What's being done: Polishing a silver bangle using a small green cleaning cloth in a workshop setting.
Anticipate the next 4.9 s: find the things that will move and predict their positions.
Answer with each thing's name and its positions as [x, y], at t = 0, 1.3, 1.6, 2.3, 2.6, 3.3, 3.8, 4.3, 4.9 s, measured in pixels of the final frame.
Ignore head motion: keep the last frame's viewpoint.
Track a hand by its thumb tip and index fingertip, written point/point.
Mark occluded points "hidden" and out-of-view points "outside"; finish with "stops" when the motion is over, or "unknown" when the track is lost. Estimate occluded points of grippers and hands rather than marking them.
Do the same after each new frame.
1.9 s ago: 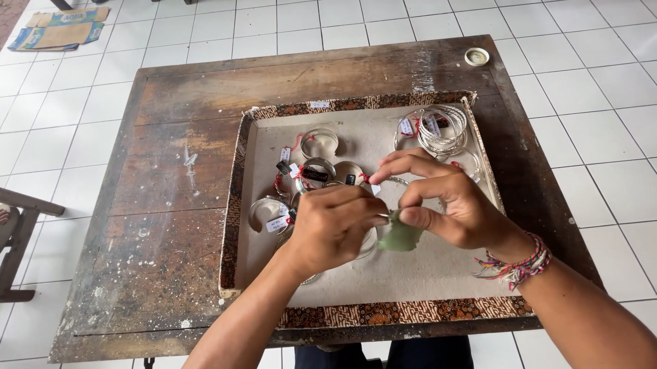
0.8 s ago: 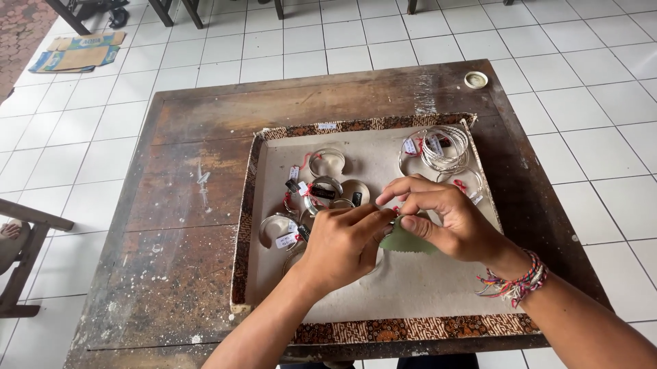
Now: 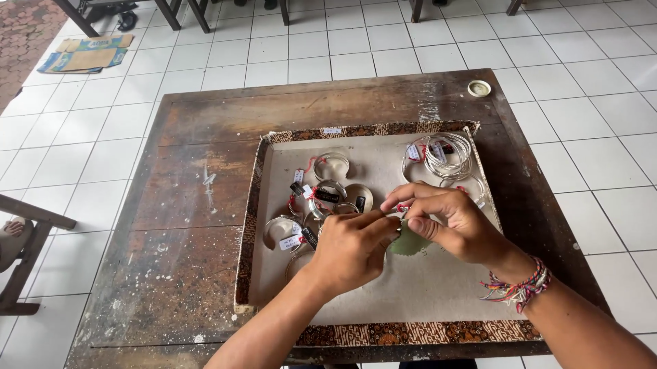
silver bangle with tag: [397, 216] [389, 214] [394, 217] [395, 219] [381, 204] [386, 213] [393, 226] [385, 212] [385, 208]
left hand: [395, 228]/[402, 231] [375, 209]/[386, 214] [386, 218]/[396, 222] [379, 225]/[394, 233] [364, 199]/[372, 210] [381, 210]/[386, 216] [388, 224]/[396, 225] [376, 208]/[382, 210] [371, 209]/[379, 209]
right hand: [407, 220]/[415, 240] [412, 212]/[422, 238] [399, 212]/[413, 241] [395, 216]/[409, 244] [406, 203]/[415, 234] [401, 218]/[389, 227] [395, 223]/[409, 248] [413, 210]/[417, 240] [411, 210]/[422, 241]

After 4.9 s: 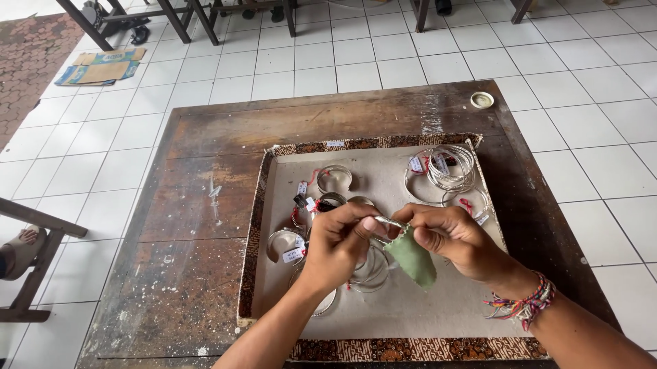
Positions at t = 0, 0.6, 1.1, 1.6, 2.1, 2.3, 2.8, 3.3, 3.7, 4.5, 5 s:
silver bangle with tag: [386, 222] [396, 238] [384, 225] [394, 232] [394, 235] [394, 243] [386, 227] [392, 239] [396, 240] [388, 230] [389, 231]
left hand: [373, 223]/[381, 224] [392, 236]/[400, 236] [371, 220]/[378, 224] [391, 230]/[399, 235] [387, 228]/[395, 223] [388, 236]/[397, 239] [372, 222]/[379, 227] [395, 238]/[398, 231] [392, 242]/[398, 242] [379, 225]/[385, 227] [379, 226]/[386, 228]
right hand: [412, 225]/[423, 256] [400, 235]/[418, 261] [406, 226]/[413, 256] [402, 226]/[417, 256] [406, 227]/[418, 254] [402, 237]/[419, 261] [413, 225]/[416, 255] [402, 236]/[416, 260] [400, 236]/[416, 260] [411, 233]/[426, 256] [410, 233]/[426, 256]

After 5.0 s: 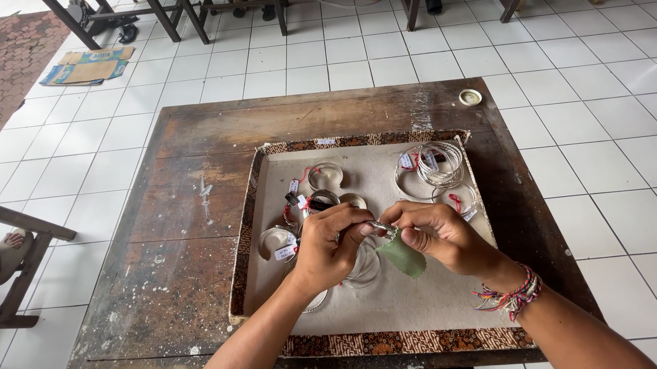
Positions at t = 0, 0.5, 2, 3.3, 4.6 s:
left hand: [370, 221]/[377, 223] [371, 223]/[377, 225] [372, 224]/[377, 230] [385, 234]/[391, 238] [372, 227]/[377, 230]

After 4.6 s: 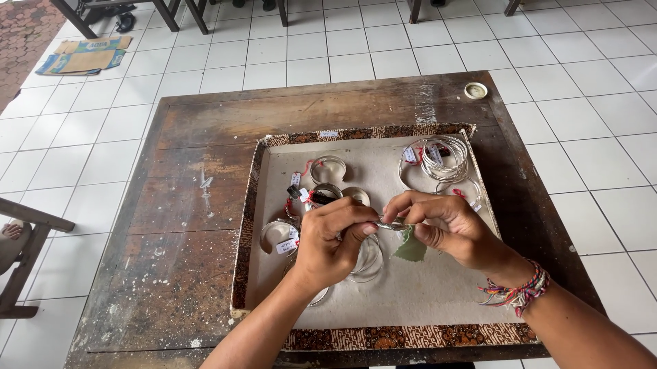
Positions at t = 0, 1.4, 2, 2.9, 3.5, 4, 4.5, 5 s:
small green cleaning cloth: [411, 247] [407, 248] [409, 245] [410, 245] [405, 245] [404, 250] [405, 255] [403, 229]
silver bangle with tag: [390, 225] [383, 222] [378, 218] [388, 226] [381, 224] [389, 230] [393, 230] [374, 213]
left hand: [376, 222]/[381, 225] [369, 214]/[375, 223] [365, 212]/[371, 220] [378, 223]/[378, 228] [366, 217]/[367, 226] [386, 227]/[386, 230] [391, 237]/[390, 244] [360, 207]/[366, 217]
right hand: [414, 226]/[415, 246] [408, 225]/[416, 245] [415, 222]/[390, 234] [414, 225]/[408, 244] [415, 227]/[410, 245] [401, 225]/[412, 248] [395, 231]/[411, 250] [411, 212]/[396, 233]

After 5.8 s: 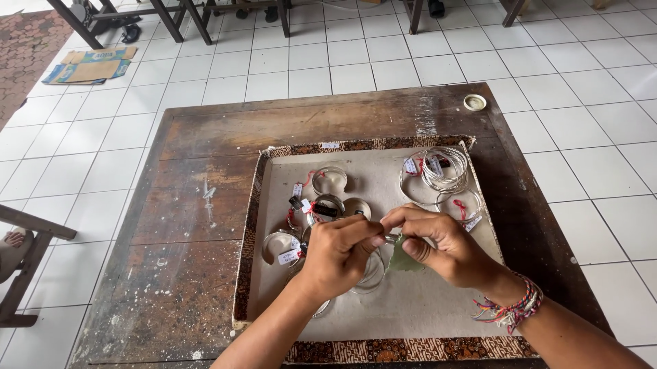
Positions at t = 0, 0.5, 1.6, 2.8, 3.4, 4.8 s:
small green cleaning cloth: [404, 257] [411, 245] [402, 246] [399, 237] [402, 242] [404, 258]
silver bangle with tag: [391, 239] [378, 227] [388, 237] [379, 221] [383, 229] [391, 239]
left hand: [383, 233]/[384, 242] [357, 220]/[367, 230] [383, 240]/[390, 237] [370, 219]/[375, 218] [374, 225]/[380, 226] [383, 237]/[394, 239]
right hand: [399, 242]/[414, 260] [417, 233]/[405, 254] [393, 241]/[401, 256] [402, 228]/[401, 203] [404, 227]/[397, 240] [394, 238]/[392, 247]

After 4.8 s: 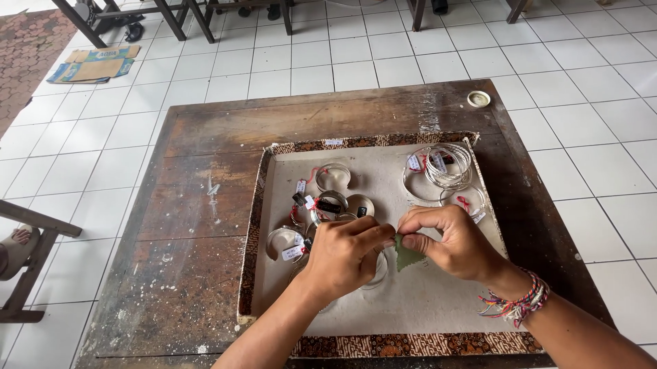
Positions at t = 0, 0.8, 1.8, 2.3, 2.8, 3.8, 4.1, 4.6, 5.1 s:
small green cleaning cloth: [408, 254] [401, 246] [406, 250] [427, 201] [435, 199] [420, 223] [415, 238] [409, 259] [407, 256]
silver bangle with tag: [394, 236] [387, 227] [392, 225] [382, 215] [393, 225] [393, 209] [392, 223] [388, 240] [394, 234]
left hand: [386, 234]/[397, 236] [376, 223]/[382, 225] [389, 236]/[394, 241] [359, 222]/[362, 230] [381, 230]/[383, 232] [364, 212]/[391, 217] [373, 225]/[376, 246] [379, 229]/[380, 246] [387, 242]/[390, 246]
right hand: [398, 235]/[395, 244] [404, 236]/[398, 241] [404, 240]/[402, 239] [440, 190]/[426, 184] [452, 190]/[433, 189] [435, 202]/[421, 206] [422, 217]/[416, 230] [413, 246]/[414, 261] [395, 237]/[400, 253]

